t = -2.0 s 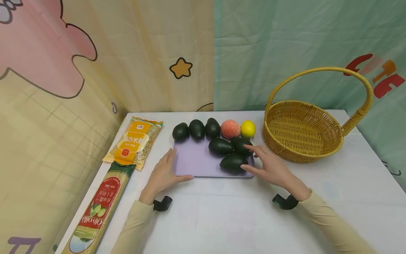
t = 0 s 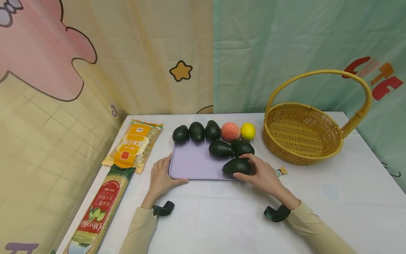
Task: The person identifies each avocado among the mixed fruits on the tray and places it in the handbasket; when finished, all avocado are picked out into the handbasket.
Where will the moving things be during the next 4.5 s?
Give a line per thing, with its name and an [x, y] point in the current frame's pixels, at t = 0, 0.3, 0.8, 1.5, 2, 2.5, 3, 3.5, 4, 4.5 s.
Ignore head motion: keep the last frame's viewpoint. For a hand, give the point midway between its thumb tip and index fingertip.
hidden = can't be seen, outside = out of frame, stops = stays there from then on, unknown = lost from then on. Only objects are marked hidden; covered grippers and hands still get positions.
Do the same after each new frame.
dark green avocado: [237, 167] [239, 164] [250, 147] [274, 128] [296, 114] [298, 110] [291, 118] stops
right hand: [237, 168] [240, 163] [252, 146] [277, 127] [301, 114] [302, 108] [292, 115] [293, 114] [293, 112] [301, 107]

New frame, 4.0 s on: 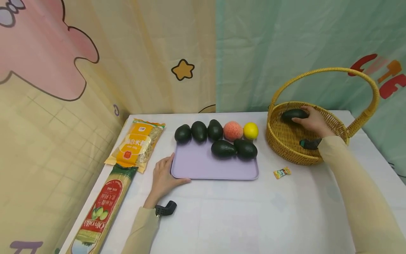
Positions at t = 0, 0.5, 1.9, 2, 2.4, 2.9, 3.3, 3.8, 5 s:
dark green avocado: [246, 149] [246, 149] [246, 149] [246, 149] [246, 149] [246, 148] [246, 148] [247, 149] [255, 146]
right hand: [297, 111] [305, 106] [265, 131] [263, 133] [251, 140] [243, 147] [241, 148] [243, 149] [254, 145]

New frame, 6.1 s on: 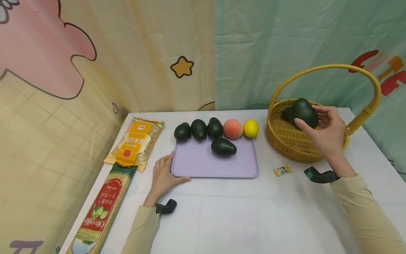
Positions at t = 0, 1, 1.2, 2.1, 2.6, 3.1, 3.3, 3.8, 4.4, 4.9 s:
dark green avocado: [305, 114] [320, 119] [319, 122] [316, 123] [316, 123] [316, 124] stops
right hand: [306, 114] [321, 117] [319, 119] [314, 121] [313, 121] [315, 121] [315, 122] [317, 119] [316, 112] [276, 123]

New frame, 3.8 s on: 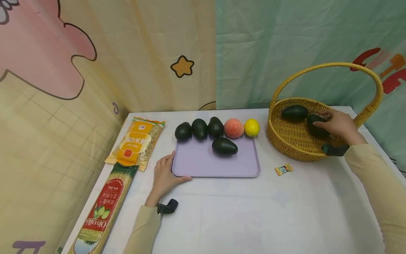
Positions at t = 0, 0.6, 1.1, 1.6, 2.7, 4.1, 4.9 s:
dark green avocado: [225, 147] [225, 147] [225, 147] [225, 147] [224, 146] [230, 149] [246, 132]
right hand: [318, 118] [317, 111] [277, 122] [240, 136] [219, 146] [225, 150] [241, 131]

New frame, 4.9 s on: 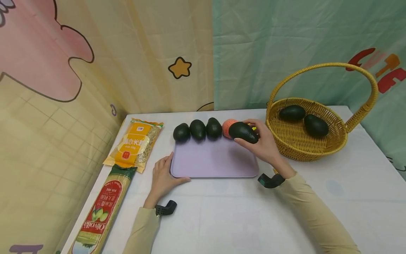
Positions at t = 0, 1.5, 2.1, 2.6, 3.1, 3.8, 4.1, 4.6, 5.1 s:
dark green avocado: [244, 133] [303, 113] [288, 117] [281, 120] [281, 121] stops
right hand: [239, 132] [302, 109] [286, 114] [282, 118] [282, 118] [283, 115] [285, 115] [261, 122] [233, 123]

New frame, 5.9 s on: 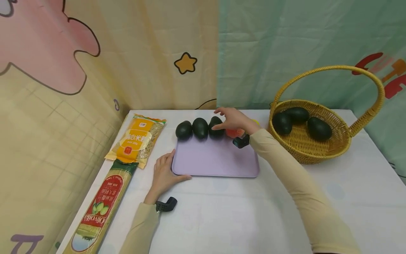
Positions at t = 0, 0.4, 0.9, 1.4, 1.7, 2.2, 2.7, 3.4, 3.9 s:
dark green avocado: [216, 128] [216, 128] [217, 128] [217, 127] [216, 124] [214, 121] [215, 115] [235, 107] [275, 102]
right hand: [212, 121] [211, 121] [210, 122] [209, 123] [209, 120] [207, 117] [209, 110] [234, 101] [277, 96]

